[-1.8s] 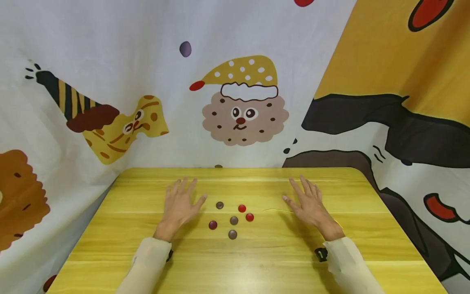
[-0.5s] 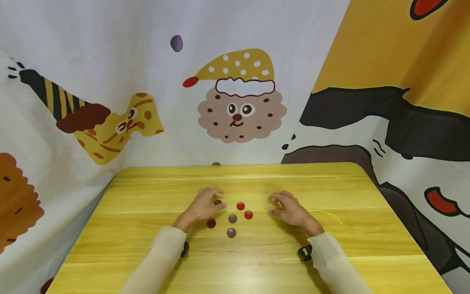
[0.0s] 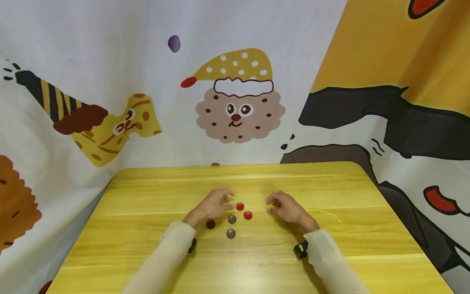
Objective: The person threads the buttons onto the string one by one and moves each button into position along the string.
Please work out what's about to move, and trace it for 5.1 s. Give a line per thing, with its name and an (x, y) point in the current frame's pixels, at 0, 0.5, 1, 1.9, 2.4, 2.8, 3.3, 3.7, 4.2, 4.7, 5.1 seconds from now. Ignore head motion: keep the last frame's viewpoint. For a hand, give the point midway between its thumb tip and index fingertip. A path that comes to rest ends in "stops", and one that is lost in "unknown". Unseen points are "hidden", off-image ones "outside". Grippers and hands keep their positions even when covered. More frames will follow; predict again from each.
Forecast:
red button: (239, 207) (239, 207) (240, 206) (240, 206) (240, 207) (240, 207) (240, 208) (240, 205) (240, 201) (236, 198) (235, 198)
thin yellow string: (308, 210) (308, 210) (299, 201) (299, 202) (303, 203) (307, 206) (310, 213) (310, 215) (309, 219) (302, 225) (301, 227)

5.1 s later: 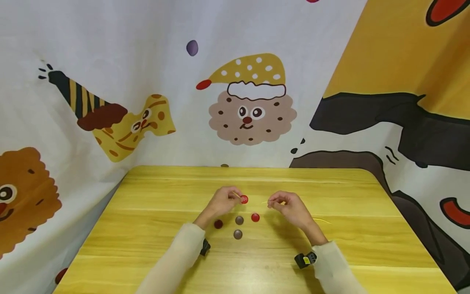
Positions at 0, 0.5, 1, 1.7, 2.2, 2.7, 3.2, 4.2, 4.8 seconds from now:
thin yellow string: (314, 218) (309, 217) (304, 216) (300, 216) (299, 216) (299, 216) (298, 216) (293, 217) (292, 217)
right hand: (271, 204) (267, 203) (262, 204) (259, 205) (258, 206) (259, 206) (257, 207) (253, 209) (252, 208)

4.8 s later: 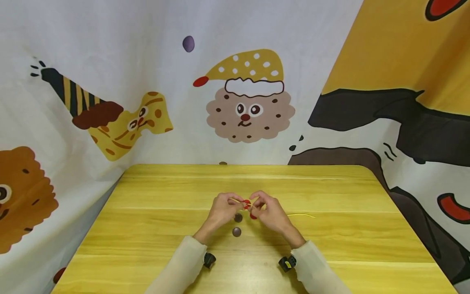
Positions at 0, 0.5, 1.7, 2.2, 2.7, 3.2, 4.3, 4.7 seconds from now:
red button: (247, 204) (248, 203) (247, 203) (248, 204) (248, 205) (249, 206) (255, 206) (258, 207)

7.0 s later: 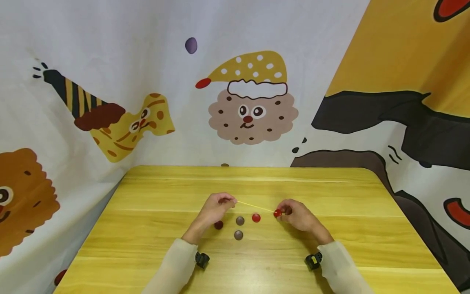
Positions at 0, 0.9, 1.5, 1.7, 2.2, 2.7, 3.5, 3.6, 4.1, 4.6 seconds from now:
thin yellow string: (271, 211) (272, 210) (272, 211) (272, 211) (272, 211) (264, 210) (265, 208) (265, 207) (253, 205) (268, 216)
left hand: (237, 203) (236, 204) (238, 204) (238, 204) (240, 204) (242, 203) (248, 204) (248, 204) stops
right hand: (280, 216) (281, 216) (281, 216) (281, 216) (279, 211) (262, 206) (253, 207) (253, 207) (256, 208) (262, 208)

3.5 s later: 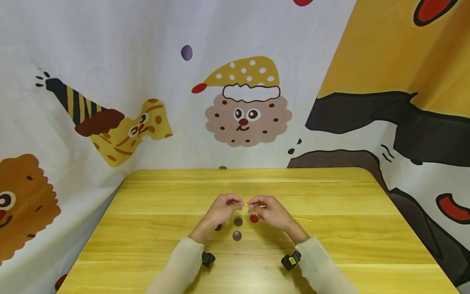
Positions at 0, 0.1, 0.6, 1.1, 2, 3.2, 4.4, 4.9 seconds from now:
thin yellow string: (261, 207) (261, 207) (250, 205) (265, 216) (268, 215) stops
left hand: (245, 204) (245, 204) (247, 204) (249, 205) (254, 213) (255, 216) stops
right hand: (250, 207) (251, 208) (253, 209) (259, 208) (263, 206) (262, 202) stops

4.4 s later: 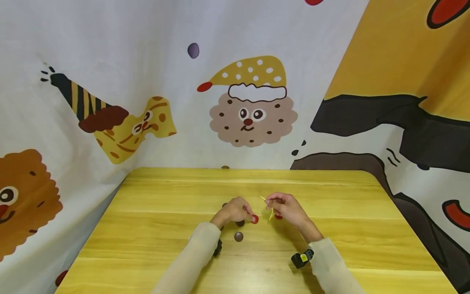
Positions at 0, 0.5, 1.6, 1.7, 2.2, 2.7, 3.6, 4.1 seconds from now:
red button: (254, 219) (254, 218) (255, 216) (255, 215) (252, 209) (251, 207) (249, 203) (249, 202)
thin yellow string: (271, 215) (271, 215) (273, 211) (273, 211) (263, 197) (262, 197) (304, 222) (302, 220)
left hand: (255, 220) (255, 219) (255, 216) (255, 215) (253, 211) (251, 208) (249, 205) (249, 204)

